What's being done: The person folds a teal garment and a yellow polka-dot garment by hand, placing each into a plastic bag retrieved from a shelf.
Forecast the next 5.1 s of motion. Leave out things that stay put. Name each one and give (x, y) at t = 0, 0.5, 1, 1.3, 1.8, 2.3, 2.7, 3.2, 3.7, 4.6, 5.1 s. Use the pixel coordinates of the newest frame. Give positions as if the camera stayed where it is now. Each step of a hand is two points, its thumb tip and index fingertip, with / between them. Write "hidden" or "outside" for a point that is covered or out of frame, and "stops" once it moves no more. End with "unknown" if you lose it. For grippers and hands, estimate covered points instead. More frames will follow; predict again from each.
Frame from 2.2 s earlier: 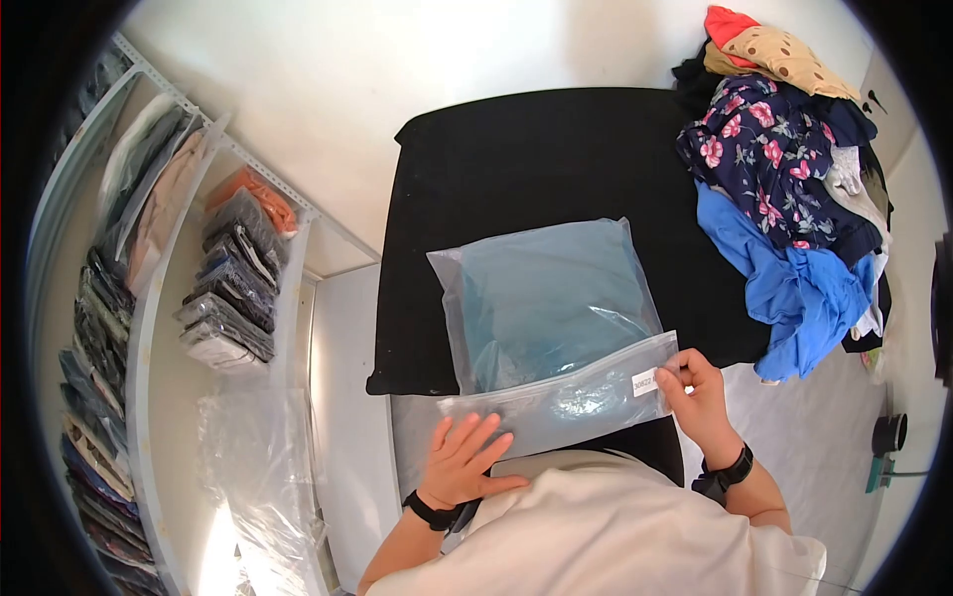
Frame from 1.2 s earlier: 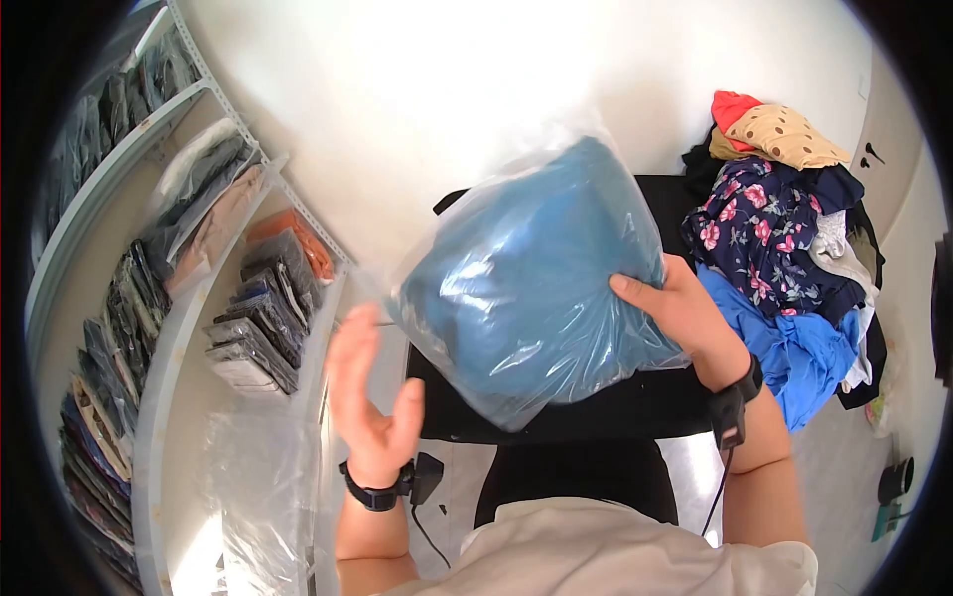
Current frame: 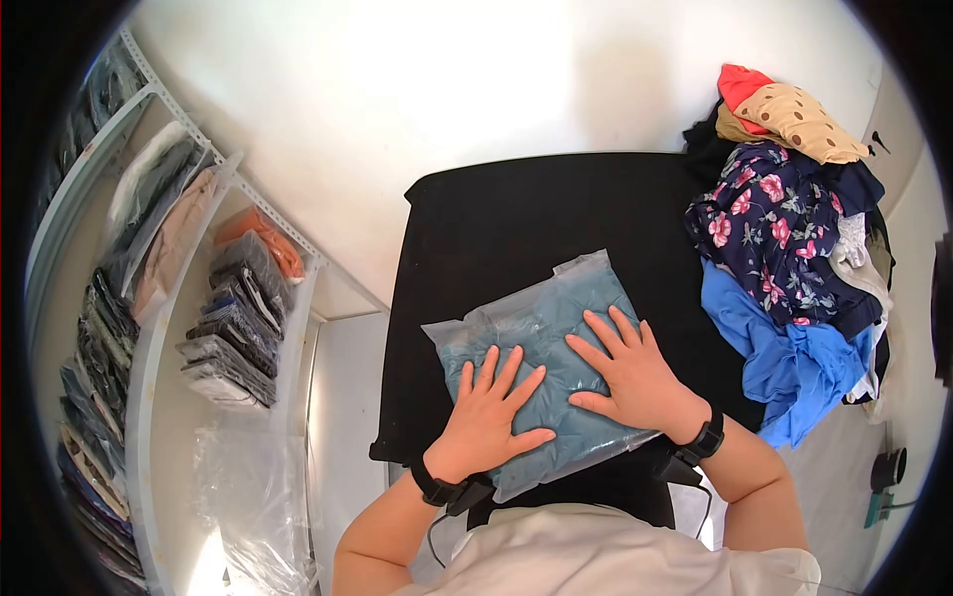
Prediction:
teal garment in a clear plastic bag: (546, 370) (545, 371) (558, 379) (545, 360) (491, 223) (476, 214) (476, 214) (476, 214) (474, 207) (469, 199) (469, 199)
left hand: (548, 437)/(539, 371) (551, 434)/(544, 374) (551, 464)/(543, 401) (534, 453)/(555, 410) (460, 279)/(470, 251) (416, 327)/(371, 304) (399, 371)/(395, 386) (403, 374)/(391, 378) (455, 272)/(434, 248) (463, 421)/(451, 394) (459, 423)/(451, 407)
right hand: (574, 401)/(574, 341) (573, 399)/(573, 341) (644, 352)/(648, 320) (651, 368)/(656, 336) (719, 407)/(727, 389) (815, 401)/(797, 396) (817, 383)/(801, 382) (815, 380)/(799, 374) (727, 384)/(729, 373) (725, 374)/(728, 362) (804, 159)/(819, 144)

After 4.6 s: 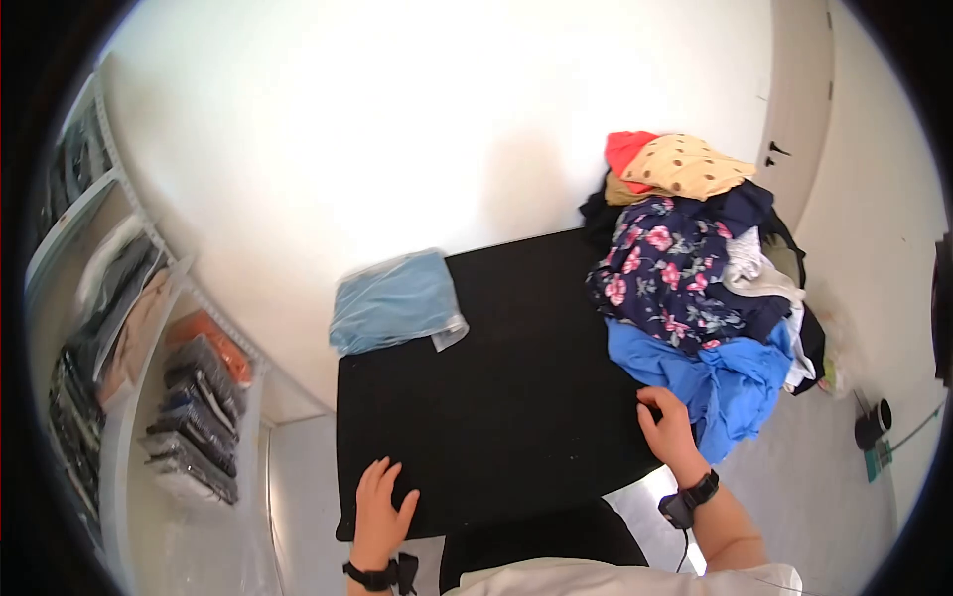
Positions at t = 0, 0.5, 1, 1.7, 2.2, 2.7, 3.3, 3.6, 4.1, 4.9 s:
yellow polka-dot dress: (685, 164) (686, 164) (506, 342) (468, 405) (545, 387) (553, 439) (563, 424) (566, 424) (506, 460) (505, 445)
left hand: (412, 494)/(397, 471) (409, 496)/(399, 482) (405, 491)/(394, 476) (424, 468)/(391, 437) (419, 472)/(415, 466) (459, 540)/(459, 526) (544, 385)/(511, 367) (506, 369)/(512, 371) (228, 459)/(237, 442) (399, 425)/(378, 413)
right hand: (641, 410)/(642, 399) (685, 202)/(699, 182) (571, 436)/(575, 431) (514, 432)/(510, 405) (657, 391)/(642, 379) (685, 405)/(663, 389) (599, 476)/(598, 443) (625, 467)/(621, 422) (736, 359)/(709, 346) (518, 364)/(514, 330)

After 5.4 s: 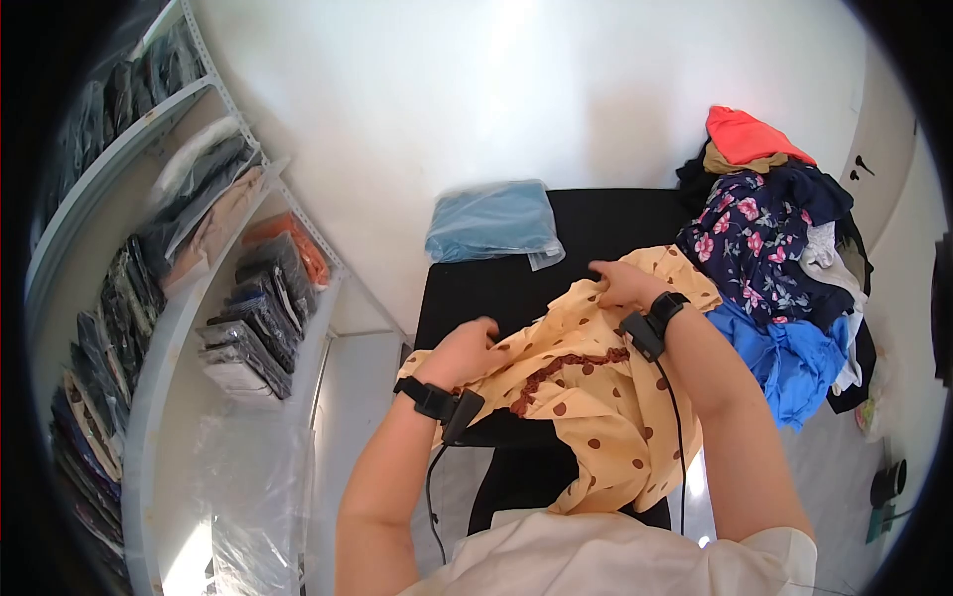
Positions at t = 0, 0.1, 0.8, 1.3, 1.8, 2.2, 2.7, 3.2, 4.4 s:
yellow polka-dot dress: (581, 372) (583, 371) (242, 429) (257, 526) (319, 500) (322, 483) (327, 484) (354, 492) (371, 528)
left hand: (506, 338)/(499, 324) (499, 352)/(487, 346) unknown
right hand: (600, 304)/(590, 270) (605, 305)/(600, 283) (349, 85)/(361, 25) (310, 296)/(341, 277) (380, 267)/(400, 240) (396, 277)/(452, 257) (377, 306)/(453, 286) (354, 317)/(415, 319) (304, 406)/(339, 384)

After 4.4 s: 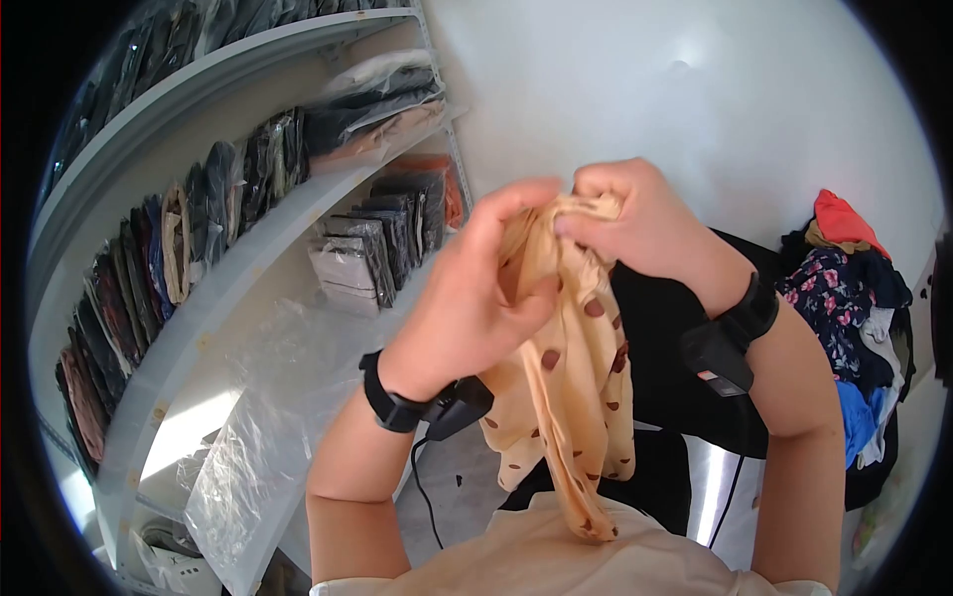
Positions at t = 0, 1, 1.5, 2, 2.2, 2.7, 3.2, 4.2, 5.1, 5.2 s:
yellow polka-dot dress: (569, 350) (607, 328) (617, 309) (621, 253) (654, 198) (722, 263) (789, 239) (653, 317) (684, 323) (680, 338)
left hand: (548, 284)/(551, 205) (630, 244)/(590, 192) (564, 171)/(587, 144) (392, 104)/(383, 108) (303, 50)/(302, 51) (404, 64)/(405, 71) (623, 86)/(632, 99) (536, 383)/(512, 361) (519, 390)/(525, 385) (521, 426)/(525, 427)
right hand: (559, 235)/(597, 228) (602, 128)/(597, 137) (631, 321)/(600, 280) (834, 149)/(820, 123) unknown

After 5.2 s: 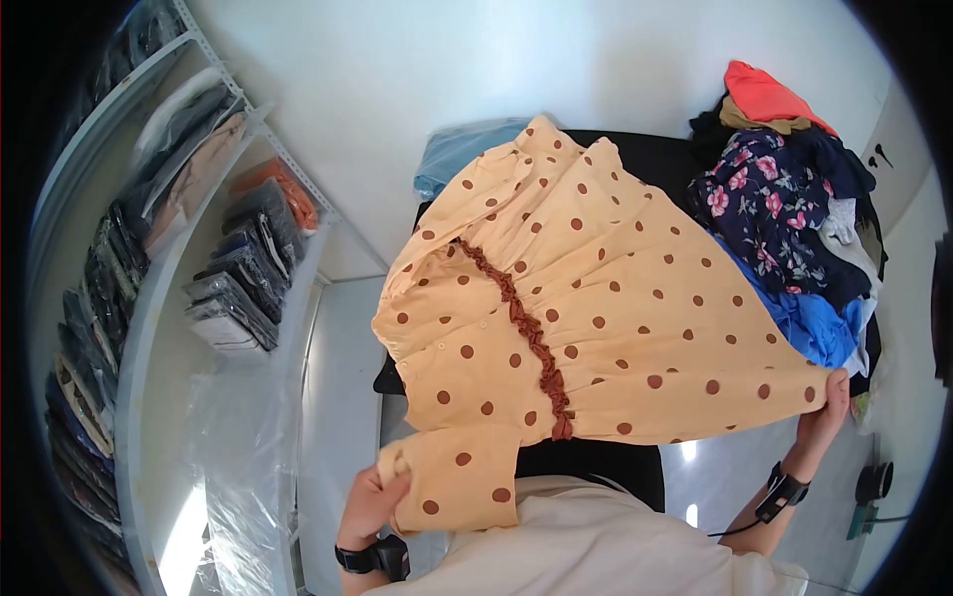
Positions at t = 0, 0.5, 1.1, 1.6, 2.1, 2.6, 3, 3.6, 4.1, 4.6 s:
yellow polka-dot dress: (566, 313) (541, 307) (542, 290) (557, 280) (556, 292) (538, 295) (531, 301) (509, 316) (478, 293) (479, 312)
left hand: (406, 473)/(415, 465) (409, 474)/(427, 467) (436, 443)/(417, 418) (388, 432)/(391, 417) (372, 421)/(383, 414) (363, 420)/(381, 415) (370, 421)/(386, 414) (406, 429)/(397, 409) (393, 434)/(409, 433) (414, 462)/(415, 449)
right hand: (832, 377)/(828, 383) (791, 259)/(777, 242) (721, 291)/(736, 266) (733, 308)/(735, 291) (715, 305)/(717, 283) (683, 273)/(685, 256) (569, 447)/(559, 431) (477, 418)/(447, 427) (407, 302)/(404, 287) (415, 319)/(434, 326)

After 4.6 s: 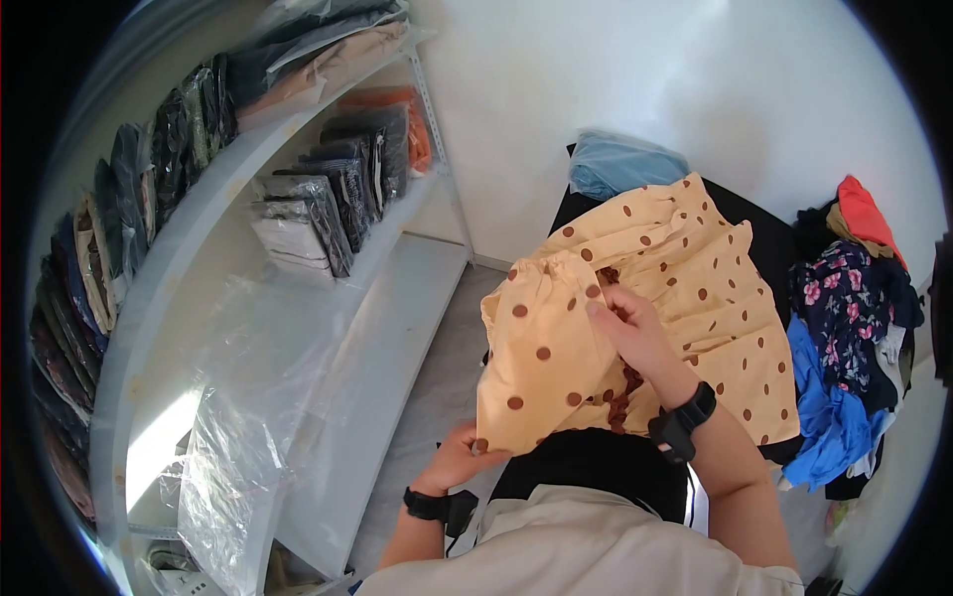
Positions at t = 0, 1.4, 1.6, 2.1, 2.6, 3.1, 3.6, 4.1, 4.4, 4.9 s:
yellow polka-dot dress: (640, 320) (677, 319) (692, 323) (698, 336) (672, 325) (691, 312) (682, 326) (697, 322) stops
left hand: (502, 448)/(503, 435) (499, 376)/(501, 362) (514, 367)/(506, 346) (560, 384)/(542, 360) (496, 313)/(482, 296) (556, 278)/(546, 253) (553, 414)/(535, 397) (543, 349)/(514, 307) (531, 373)/(516, 340) (555, 322)/(546, 302)
right hand: (588, 306)/(597, 318) (775, 359)/(782, 348) (805, 352)/(803, 343) (749, 309)/(750, 288) (700, 195)/(693, 172) (625, 346)/(603, 333) (629, 319)/(635, 286) (615, 385)/(582, 345) (632, 387)/(630, 345) (655, 313)/(668, 300)

